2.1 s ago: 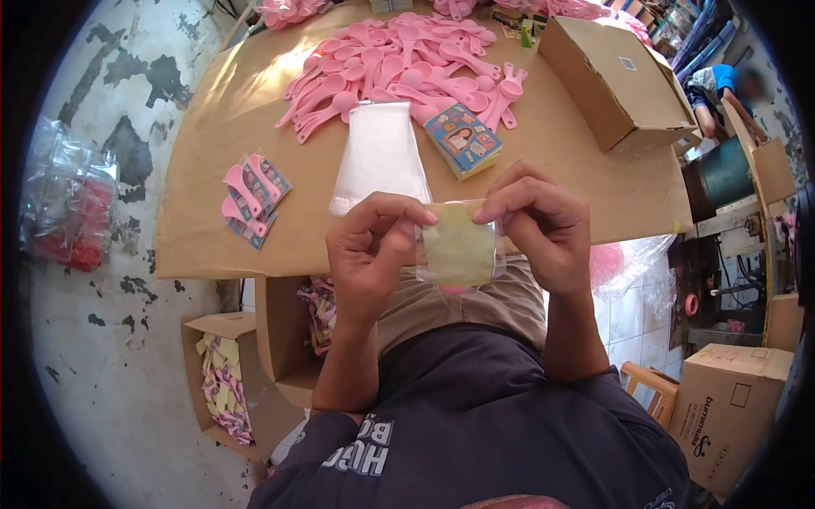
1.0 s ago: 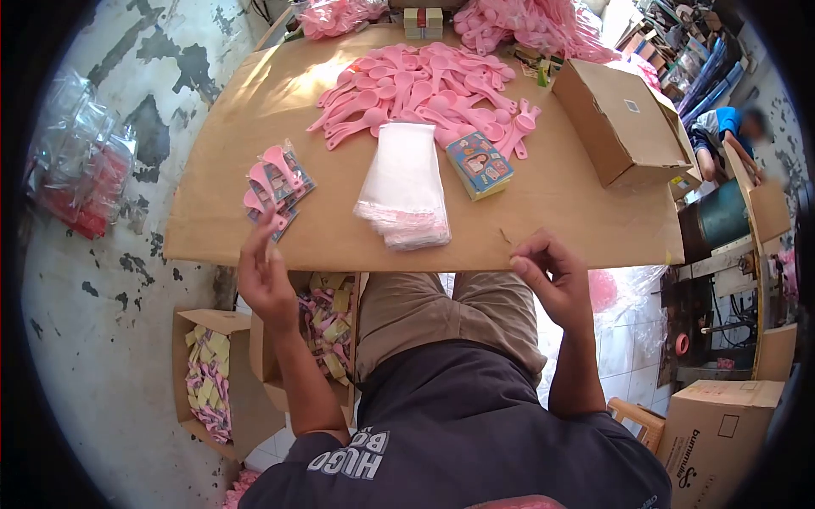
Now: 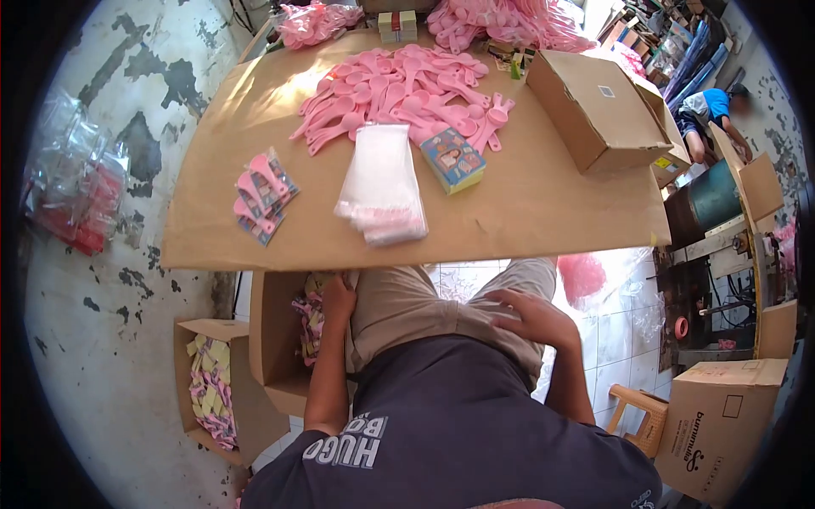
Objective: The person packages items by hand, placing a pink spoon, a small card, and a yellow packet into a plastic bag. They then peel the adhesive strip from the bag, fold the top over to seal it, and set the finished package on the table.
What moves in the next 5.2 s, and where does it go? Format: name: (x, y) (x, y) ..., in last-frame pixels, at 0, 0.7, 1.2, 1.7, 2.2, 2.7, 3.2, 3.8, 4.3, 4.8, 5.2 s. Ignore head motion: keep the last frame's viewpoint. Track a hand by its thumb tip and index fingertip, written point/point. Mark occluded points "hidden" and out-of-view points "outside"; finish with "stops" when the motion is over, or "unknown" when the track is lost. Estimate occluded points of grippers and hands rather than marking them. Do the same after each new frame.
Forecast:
left hand: (349, 279)/(341, 271) (355, 284)/(345, 278) (349, 282)/(339, 278) (345, 285)/(336, 277) (344, 272)/(335, 270) (357, 269)/(346, 283) (347, 279)/(340, 273) (343, 281)/(338, 275) (314, 271)/(318, 280) (326, 171)/(320, 181) (356, 156)/(351, 167)
right hand: (492, 320)/(490, 295) (513, 182)/(517, 145) (518, 181)/(518, 149) (519, 178)/(520, 147) (530, 167)/(531, 155) (537, 166)/(536, 161) (538, 157)/(535, 157) (540, 158)/(536, 156) (533, 156)/(529, 154) (457, 153)/(480, 154) (472, 147)/(483, 158)

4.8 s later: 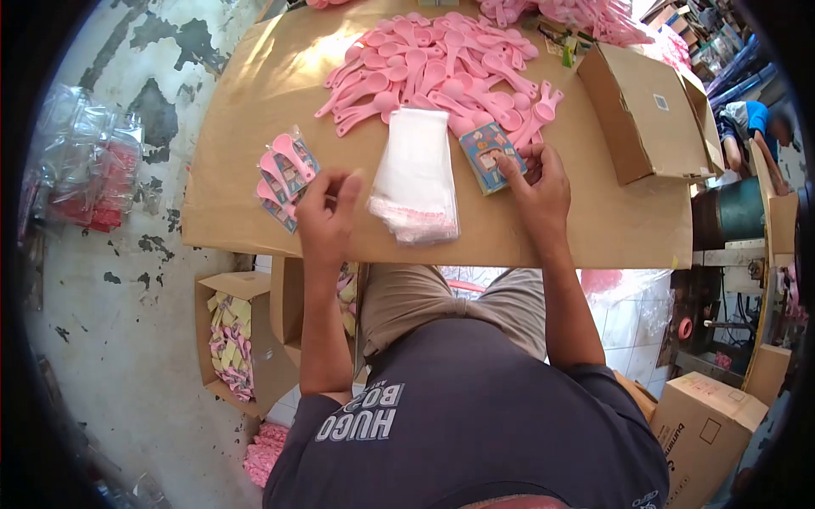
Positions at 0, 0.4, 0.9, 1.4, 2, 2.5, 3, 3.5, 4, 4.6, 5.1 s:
blue printed card with yellow back: (492, 155) (504, 145) (511, 142) (494, 192) (528, 240) (514, 232) (493, 203) (474, 237) (436, 200) (342, 202) (359, 215)
clear plastic bag: (415, 172) (409, 157) (333, 139) (408, 182) (457, 203) (490, 222) (499, 218) (478, 233) (453, 214) (362, 214) (382, 229)
pink plastic spoon: hidden hidden hidden hidden hidden hidden hidden hidden hidden (537, 124) (568, 156)
left hand: (358, 172)/(351, 177) (390, 148)/(384, 157) (331, 144)/(347, 143) (389, 166)/(389, 162) (472, 202)/(469, 188) (503, 203)/(508, 190) (520, 216)/(527, 201) (454, 189)/(448, 128) (454, 187)/(469, 156) (333, 182)/(352, 159) (357, 194)/(376, 171)
right hand: (499, 156)/(522, 157) (516, 151)/(525, 161) (529, 146)/(527, 154) (512, 210)/(508, 203) (548, 257)/(541, 249) (532, 242)/(527, 233) (533, 225)/(530, 228) (490, 241)/(488, 240) (471, 228)/(497, 217) (526, 135)/(546, 143) (579, 178)/(589, 178)

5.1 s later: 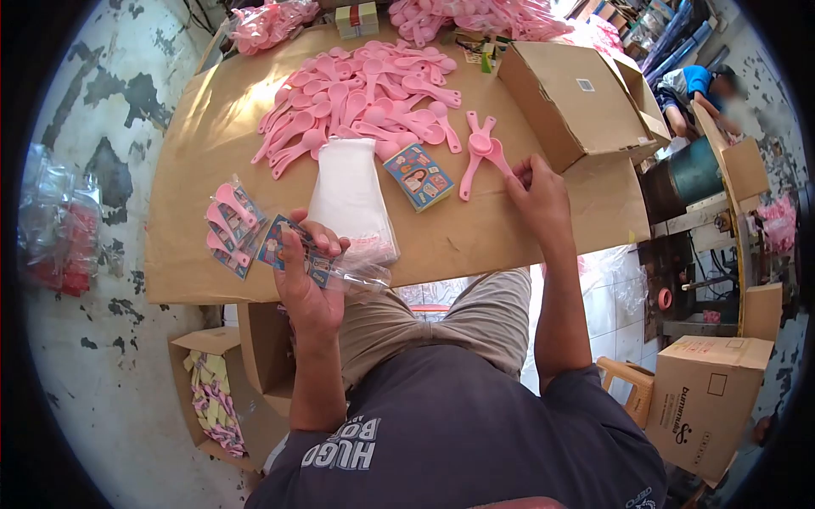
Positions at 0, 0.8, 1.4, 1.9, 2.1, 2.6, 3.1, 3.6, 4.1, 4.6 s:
blue printed card with yellow back: (295, 251) (358, 231) (374, 236) (438, 260) (441, 268) (436, 282) (435, 284) (436, 277) (431, 279) (438, 289)
clear plastic bag: (318, 261) (374, 239) (384, 242) (463, 268) (440, 268) (438, 272) (441, 271) (435, 272) (431, 276) (438, 288)
pink plastic spoon: (495, 158) (387, 247) (366, 223) (437, 250) (438, 288) hidden hidden hidden hidden hidden
left hand: (286, 229)/(303, 206) (329, 208)/(360, 181) (352, 201)/(388, 182) (379, 221)/(426, 203) (436, 255)/(442, 217) (439, 266)/(427, 212) (442, 280)/(441, 223) (433, 257)/(437, 238) (416, 257)/(419, 237) (409, 273)/(404, 262)
right hand: (510, 176)/(522, 174) (436, 271)/(428, 246) (452, 298)/(441, 279) (450, 281)/(445, 248) (449, 267)/(455, 219) (458, 230)/(460, 205) (472, 223)/(472, 211) (536, 231)/(535, 230) (459, 246)/(450, 237) (468, 264)/(461, 266)

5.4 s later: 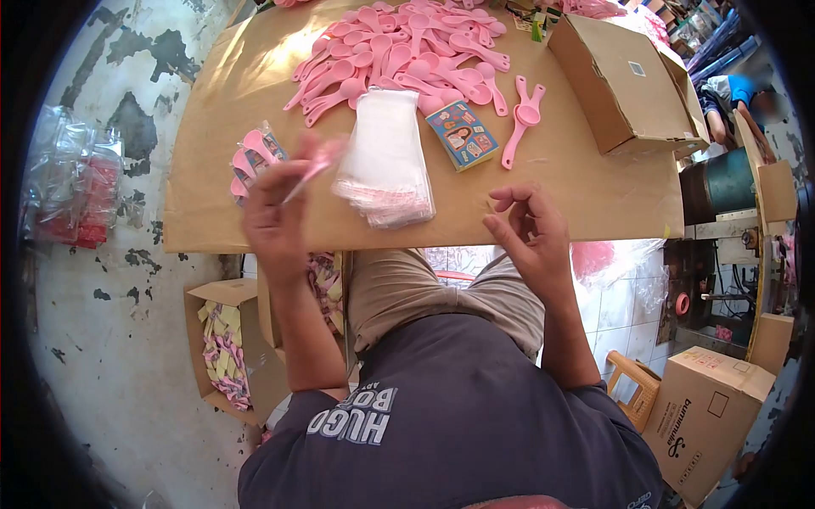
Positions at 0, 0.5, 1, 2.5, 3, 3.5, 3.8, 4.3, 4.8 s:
blue printed card with yellow back: (306, 176) (287, 167) stops
clear plastic bag: (306, 176) (285, 164) stops
pink plastic spoon: (316, 163) (282, 161) stops
blue printed card with yellow back: (461, 132) (461, 132) (462, 131) (440, 189) (441, 175) (409, 203) (399, 192) (326, 184) (334, 197)
clear plastic bag: (386, 155) (386, 155) (379, 143) (392, 177) (462, 192) (419, 216) (407, 205) (353, 195) (354, 208)
pink plastic spoon: (518, 132) (518, 132) (518, 132) (518, 132) (518, 132) (518, 132) (518, 132) (518, 132) (555, 140)
left hand: (298, 182)/(297, 159) (359, 141)/(337, 141) (350, 145)/(346, 149) (408, 164)/(412, 144) (464, 188)/(455, 147) (393, 169)/(377, 113) (398, 168)/(404, 120) (306, 153)/(313, 126) (314, 168)/(330, 143)
right hand: (486, 220)/(496, 194) (493, 153)/(506, 148) (472, 133)/(498, 133) (452, 203)/(449, 193) (478, 181)/(476, 177) (442, 212)/(446, 208) (426, 206)/(450, 208) (525, 147)/(534, 150) (554, 142)/(569, 150)

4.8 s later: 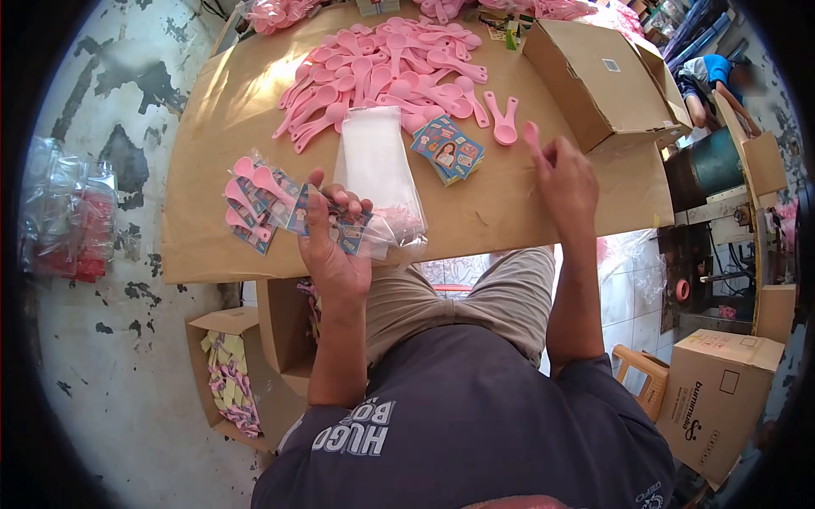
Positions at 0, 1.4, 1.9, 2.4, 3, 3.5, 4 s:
blue printed card with yellow back: (329, 220) (424, 211) (412, 206) (469, 232) (475, 247) (464, 252) (451, 252)
clear plastic bag: (349, 229) (438, 221) (421, 215) (469, 232) (482, 229) (471, 236) (455, 244)
pink plastic spoon: (536, 145) (421, 195) (403, 197) hidden hidden hidden hidden
left hand: (307, 194)/(320, 169) (409, 177)/(431, 152) (384, 165)/(424, 146) (406, 187)/(438, 161) (487, 222)/(481, 174) (479, 247)/(479, 185) (454, 226)/(457, 201)
right hand: (535, 148)/(551, 154) (462, 237)/(485, 188) (487, 213)/(488, 181) (481, 229)/(492, 175) (527, 197)/(545, 169) (504, 194)/(508, 179) (594, 160)/(598, 154)

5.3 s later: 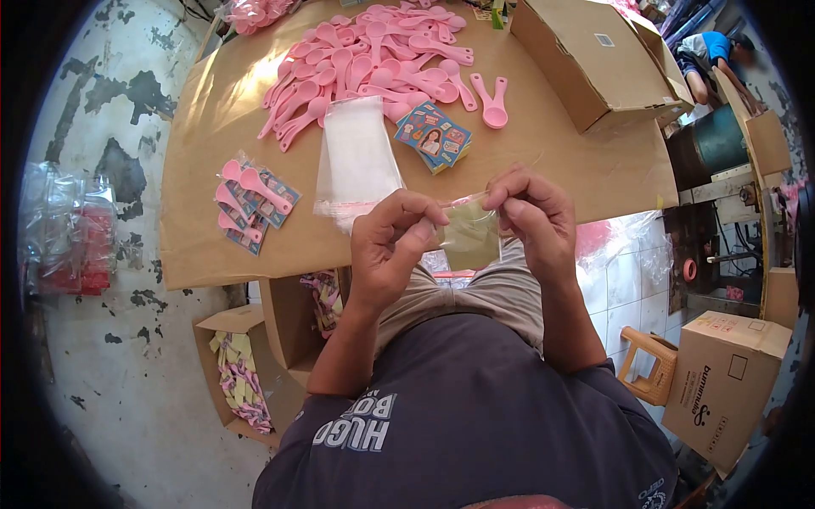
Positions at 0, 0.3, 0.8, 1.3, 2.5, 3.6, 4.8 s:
blue printed card with yellow back: (470, 234) (453, 223) (251, 181) (287, 159) stops
clear plastic bag: (470, 234) (453, 223) (251, 181) (285, 157) stops
blue printed card with yellow back: (434, 135) (434, 135) (434, 135) (434, 135) (466, 116) (466, 118) (465, 111)
clear plastic bag: (358, 159) (358, 159) (358, 159) (358, 159) (309, 152) (338, 178) (279, 187)
left hand: (426, 216)/(436, 213) (435, 218)/(430, 189) (269, 194)/(258, 169) (325, 160)/(313, 154) (313, 163)/(315, 165) (327, 161)/(323, 153) (283, 166)/(288, 156)
right hand: (505, 194)/(495, 199) (465, 202)/(469, 182) (480, 196)/(485, 186) (459, 139)/(478, 122) (479, 121)/(482, 129) (480, 121)/(483, 125) (482, 116)/(479, 116)

